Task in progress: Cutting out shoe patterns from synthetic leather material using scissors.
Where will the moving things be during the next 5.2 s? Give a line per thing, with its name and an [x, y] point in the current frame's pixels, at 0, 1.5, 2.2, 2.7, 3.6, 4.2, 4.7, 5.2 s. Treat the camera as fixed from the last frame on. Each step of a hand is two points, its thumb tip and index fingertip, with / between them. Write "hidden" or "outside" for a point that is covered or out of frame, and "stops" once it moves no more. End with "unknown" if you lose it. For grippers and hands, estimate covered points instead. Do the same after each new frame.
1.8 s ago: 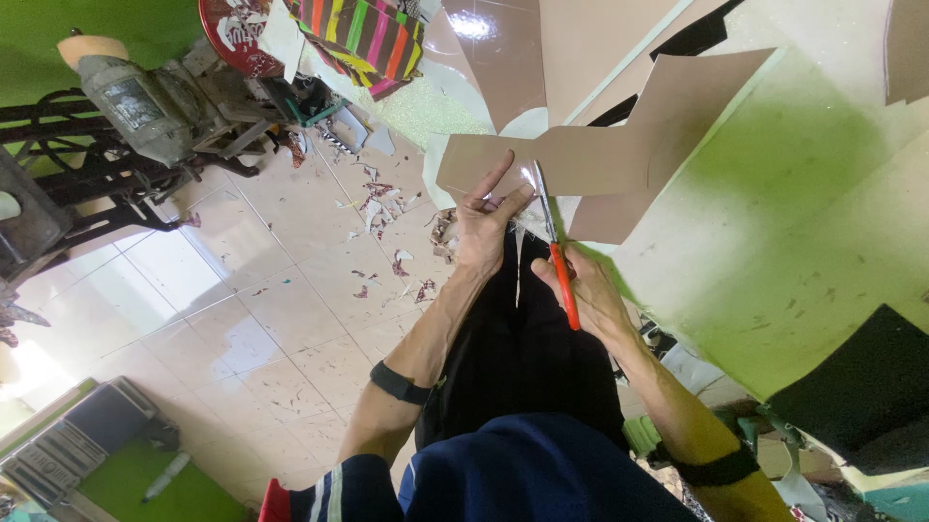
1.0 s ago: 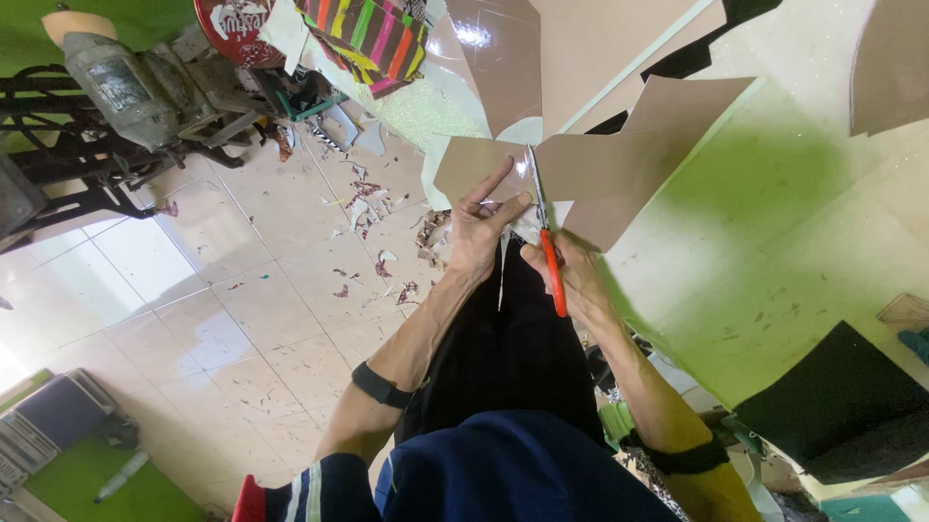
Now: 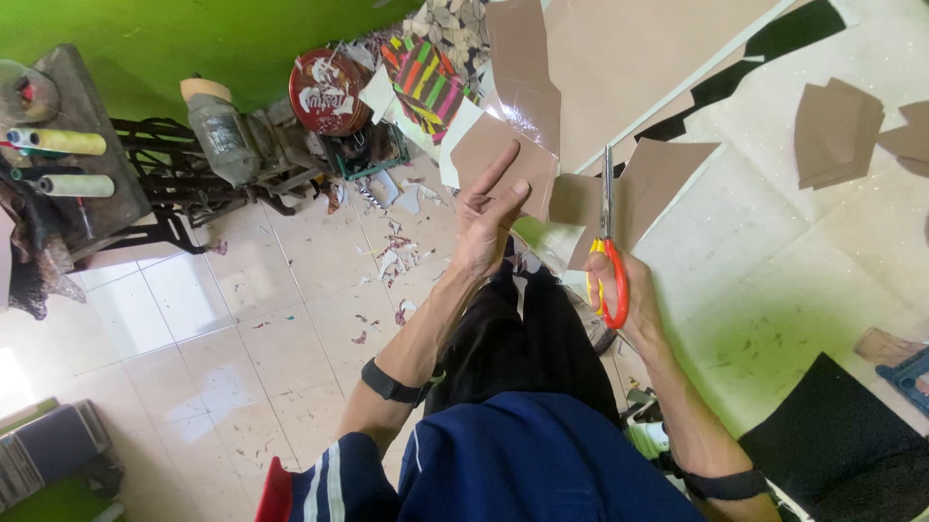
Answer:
orange-handled scissors: [607, 244] [564, 246] [568, 243] [558, 250] [579, 250] [573, 245] [574, 241] [572, 228]
small tan leather piece: [504, 164] [483, 181] [480, 184] [478, 201] [490, 213] [492, 115] [498, 119] [506, 134]
left hand: [520, 189]/[518, 149] [492, 219]/[511, 171] [494, 218]/[511, 174] [480, 226]/[499, 173] [466, 256]/[501, 210] [533, 178]/[503, 98] [537, 186]/[511, 102] [540, 194]/[523, 120]
right hand: [590, 253]/[588, 275] [548, 278]/[558, 268] [541, 279]/[574, 279] [537, 280]/[557, 282] [563, 278]/[572, 283] [549, 269]/[562, 267] [549, 270]/[569, 265] [543, 255]/[564, 252]

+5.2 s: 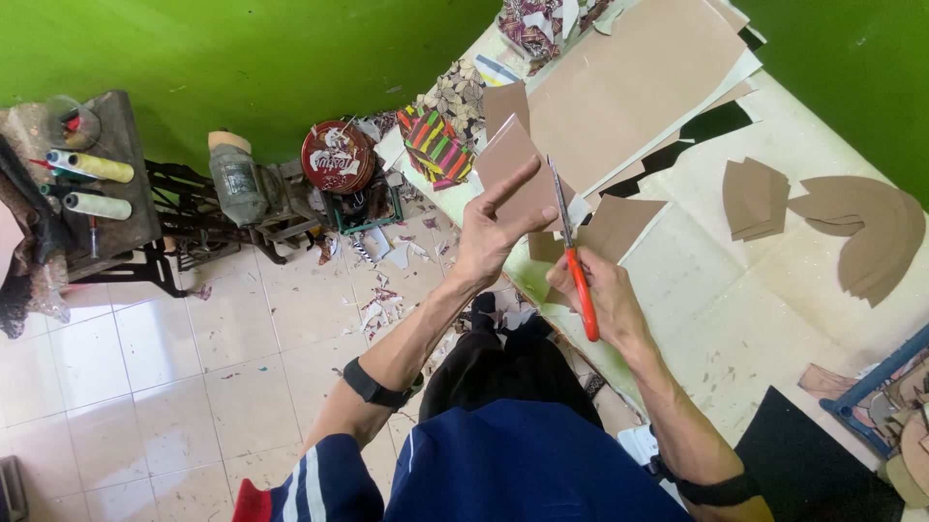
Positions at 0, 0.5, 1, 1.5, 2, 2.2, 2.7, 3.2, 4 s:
orange-handled scissors: [570, 251] [574, 256] [573, 253] [615, 243] [688, 264] [768, 260] [700, 272] [693, 214] [587, 224]
small tan leather piece: [520, 174] [516, 184] [528, 202] [546, 233] [601, 260] [679, 233] [748, 201] stops
small tan leather piece: [555, 245] [555, 245] [555, 245] [555, 245] [555, 245] [555, 245] [679, 201] [858, 86] [512, 74]
left hand: [549, 216]/[536, 161] [544, 225]/[535, 168] [547, 229]/[542, 179] [556, 253]/[563, 197] [565, 237]/[560, 199] [557, 249]/[557, 227] [551, 262]/[554, 219] [559, 227]/[549, 216] [539, 171]/[518, 129]
right hand: [548, 269]/[563, 274] [553, 277]/[569, 288] [561, 274]/[565, 283] [586, 256]/[590, 261] [643, 281]/[660, 278] [711, 265]/[730, 268] [669, 285]/[682, 290] [667, 224]/[656, 229] [567, 245]/[571, 238]

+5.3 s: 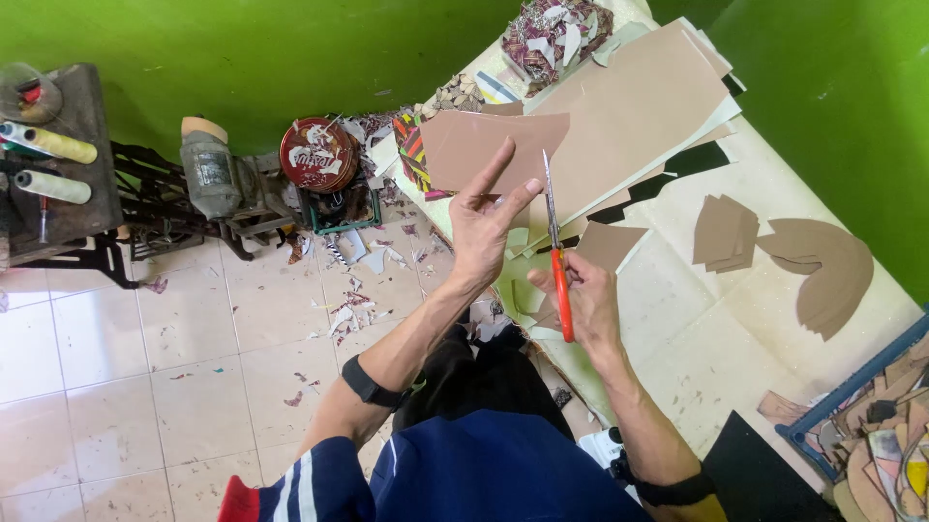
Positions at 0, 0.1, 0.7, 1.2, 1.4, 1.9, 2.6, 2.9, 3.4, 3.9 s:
orange-handled scissors: [557, 252] [555, 248] [557, 244] [552, 269] [553, 268] [554, 268] [552, 262] [551, 260] [549, 259] [550, 278]
small tan leather piece: [491, 152] [490, 152] [486, 163] [488, 171] [491, 170] [492, 169] [494, 192] [488, 192] [487, 194] [486, 225]
left hand: [535, 190]/[510, 143] [534, 193]/[511, 146] [532, 207]/[515, 160] [516, 213]/[513, 178] [521, 216]/[517, 177] [520, 214]/[516, 173] [524, 225]/[515, 179] [521, 226]/[511, 179] [516, 220]/[507, 179] [494, 242]/[508, 209]
right hand: [529, 272]/[554, 287] [527, 268]/[554, 280] [531, 262]/[549, 279] [533, 287]/[543, 296] [536, 289]/[545, 297] [536, 288]/[552, 299] [537, 284]/[537, 283] [534, 282]/[542, 289] [532, 278]/[540, 290] [539, 296]/[539, 299]

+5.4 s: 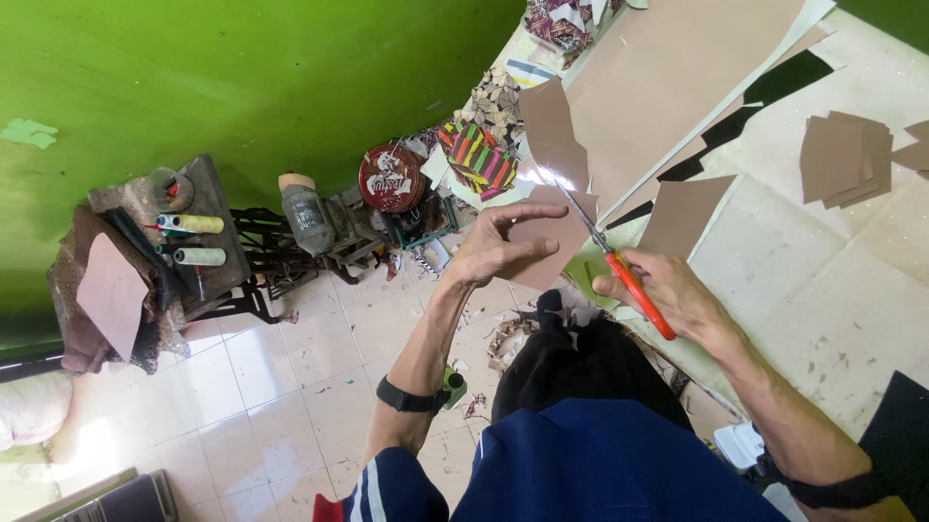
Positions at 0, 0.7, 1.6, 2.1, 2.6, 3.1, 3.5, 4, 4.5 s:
orange-handled scissors: [611, 257] [613, 249] [611, 251] [611, 245] [618, 251] [618, 252] [623, 250] [621, 238] [614, 234]
small tan leather piece: [549, 235] [508, 159] [532, 147] [540, 151] [535, 149] [551, 178] [561, 190] [566, 204] [557, 215]
left hand: [552, 248]/[561, 214] [484, 195]/[464, 174] [560, 193]/[535, 149] [577, 199]/[552, 155] [567, 197]/[538, 144] [581, 209]/[560, 152] [582, 210]/[561, 156] [587, 224]/[566, 166] [578, 233]/[562, 176]
right hand: [594, 285]/[623, 291] [595, 281]/[620, 289] [592, 272]/[599, 268] [595, 268]/[597, 266] [592, 277]/[627, 289] [592, 277]/[614, 276] [599, 276]/[624, 288] [597, 266]/[617, 268] [591, 262]/[615, 262]

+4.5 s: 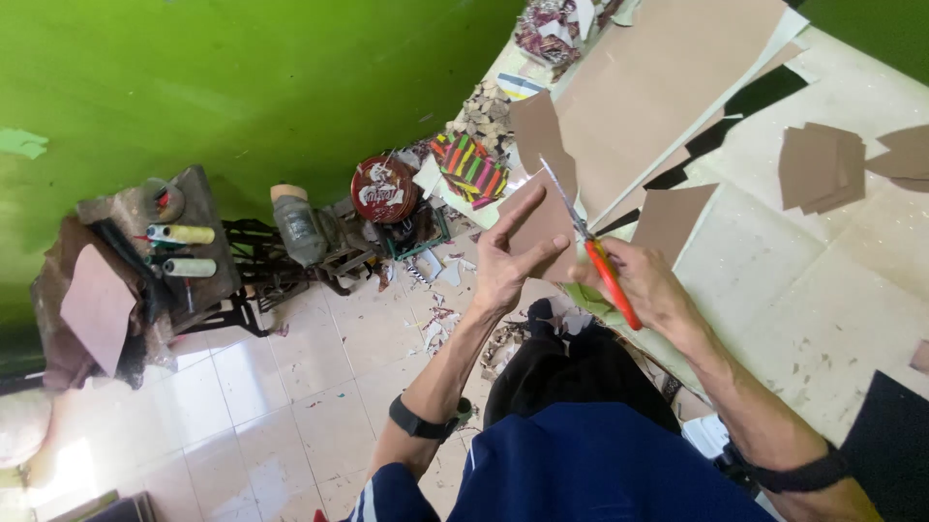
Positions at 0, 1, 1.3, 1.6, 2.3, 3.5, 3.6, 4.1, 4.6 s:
orange-handled scissors: [592, 244] [858, 228] [841, 253] [766, 247] [713, 190] [591, 241] [589, 238] [590, 239] [597, 222]
small tan leather piece: [537, 226] [760, 209] [795, 173] stops
long tan leather piece with white edge: [669, 223] [669, 223] [669, 223] [677, 257] [613, 188] [497, 171] [497, 166] [495, 166] [515, 180]
left hand: [557, 243]/[541, 189] [606, 278]/[601, 248] [625, 294]/[643, 237] [644, 286]/[654, 269] [597, 210]/[578, 163] [545, 188]/[510, 142] [545, 187]/[511, 140] [543, 183]/[512, 140] [567, 200]/[538, 154]
right hand: [571, 272]/[595, 271] [782, 239]/[794, 242] [791, 262]/[802, 268] [729, 265]/[739, 273] [674, 228]/[690, 213] [564, 260]/[588, 264] [560, 259]/[586, 262] [563, 261]/[591, 269] [569, 245]/[592, 249]

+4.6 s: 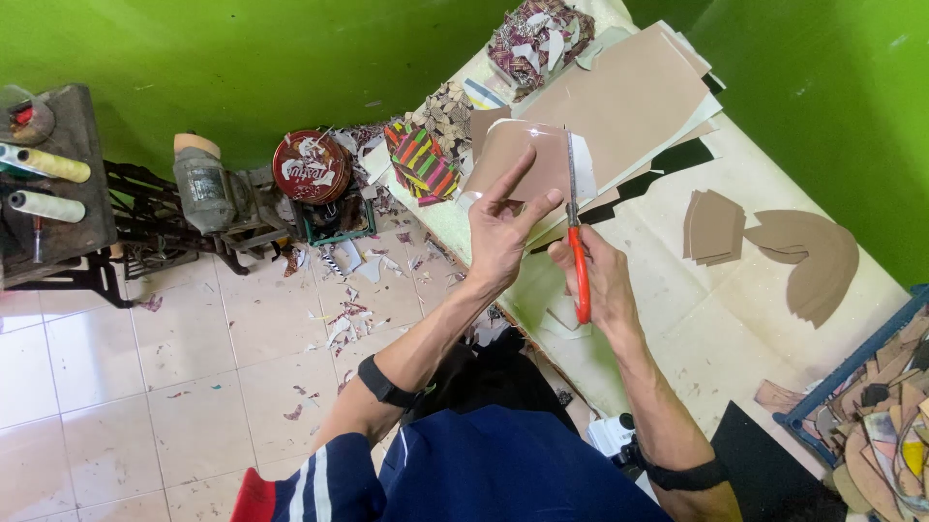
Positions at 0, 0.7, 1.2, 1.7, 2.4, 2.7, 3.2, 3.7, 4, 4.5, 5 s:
orange-handled scissors: [575, 229] [572, 268] [577, 263] [589, 263] [583, 256] [579, 256] [578, 254] [572, 281] [567, 283] [566, 283] [560, 284]
long tan leather piece with white edge: [523, 167] [503, 159] [514, 162] [523, 160] [523, 155] [516, 150] [522, 154] [541, 182] [541, 187] [540, 185] [542, 204]
left hand: [556, 202]/[533, 153] [533, 191]/[523, 138] [545, 202]/[536, 148] [553, 200]/[543, 141] [555, 207]/[538, 142] [539, 189]/[526, 142] [551, 207]/[531, 139] [524, 238]/[543, 159] [520, 242]/[541, 168] stops
right hand: [548, 245]/[563, 255] [561, 285]/[559, 288] [561, 279]/[568, 289] [569, 284]/[588, 299] [566, 275]/[577, 287] [560, 276]/[575, 289] [562, 272]/[566, 284] [562, 302]/[565, 309] [548, 304]/[565, 311] [546, 309]/[569, 312] [542, 308]/[564, 316]

